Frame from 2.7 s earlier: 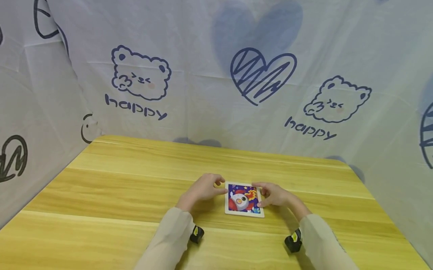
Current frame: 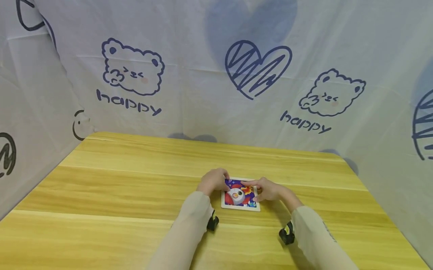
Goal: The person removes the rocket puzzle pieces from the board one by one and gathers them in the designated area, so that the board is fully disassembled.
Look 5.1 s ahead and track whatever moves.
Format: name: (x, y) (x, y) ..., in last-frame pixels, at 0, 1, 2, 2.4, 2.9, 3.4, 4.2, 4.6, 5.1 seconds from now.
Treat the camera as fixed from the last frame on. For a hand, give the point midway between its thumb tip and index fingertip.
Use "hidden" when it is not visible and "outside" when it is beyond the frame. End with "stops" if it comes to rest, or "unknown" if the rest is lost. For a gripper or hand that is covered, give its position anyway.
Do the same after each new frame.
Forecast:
left hand: (227, 183) (227, 182) (227, 181) (227, 179) (226, 181) (226, 182) (225, 181) (225, 178) (223, 174)

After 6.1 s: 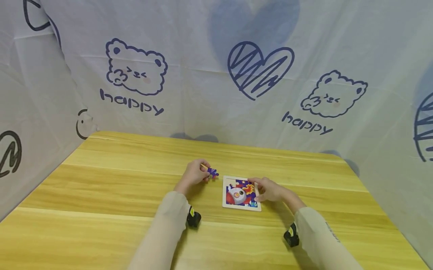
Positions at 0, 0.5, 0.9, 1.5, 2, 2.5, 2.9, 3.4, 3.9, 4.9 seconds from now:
purple corner puzzle piece: (212, 173) (202, 171) (195, 171) (189, 172) stops
left hand: (209, 169) (199, 168) (192, 168) (186, 169) (184, 169) (183, 166) (190, 165) (203, 164) (217, 167) (235, 178)

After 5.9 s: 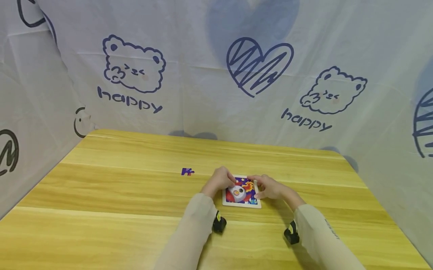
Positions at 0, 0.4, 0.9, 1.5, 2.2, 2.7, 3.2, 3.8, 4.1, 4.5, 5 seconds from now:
purple and red puzzle piece: (240, 181) (240, 181) (240, 181) (241, 179) (241, 177) (235, 174) (225, 171) (209, 168) (203, 168) (200, 171) (199, 172)
left hand: (233, 181) (234, 182) (233, 183) (233, 182) (234, 178) (229, 173) (219, 171) (204, 167) (199, 167) (197, 170) (196, 171)

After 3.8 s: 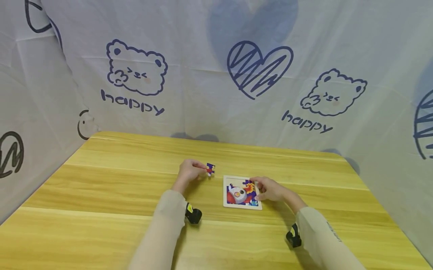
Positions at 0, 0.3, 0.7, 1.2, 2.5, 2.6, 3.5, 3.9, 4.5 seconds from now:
purple and red puzzle piece: (210, 170) (204, 169) (202, 172) stops
left hand: (205, 169) (200, 169) (198, 171) (197, 173) (204, 171) (206, 172) (228, 174) (235, 178) (239, 180)

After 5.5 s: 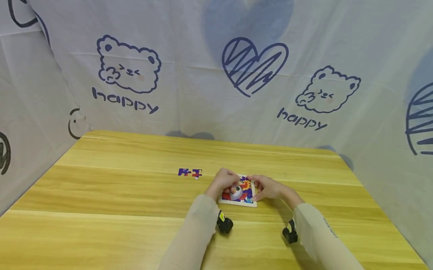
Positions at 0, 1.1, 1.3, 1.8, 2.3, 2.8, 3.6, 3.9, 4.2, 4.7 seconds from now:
purple and orange flame puzzle piece: (246, 181) (247, 181) (247, 180) (243, 176) (233, 173) (223, 171) (211, 171) stops
left hand: (237, 178) (237, 179) (239, 178) (235, 173) (227, 170) (217, 169) (206, 169) stops

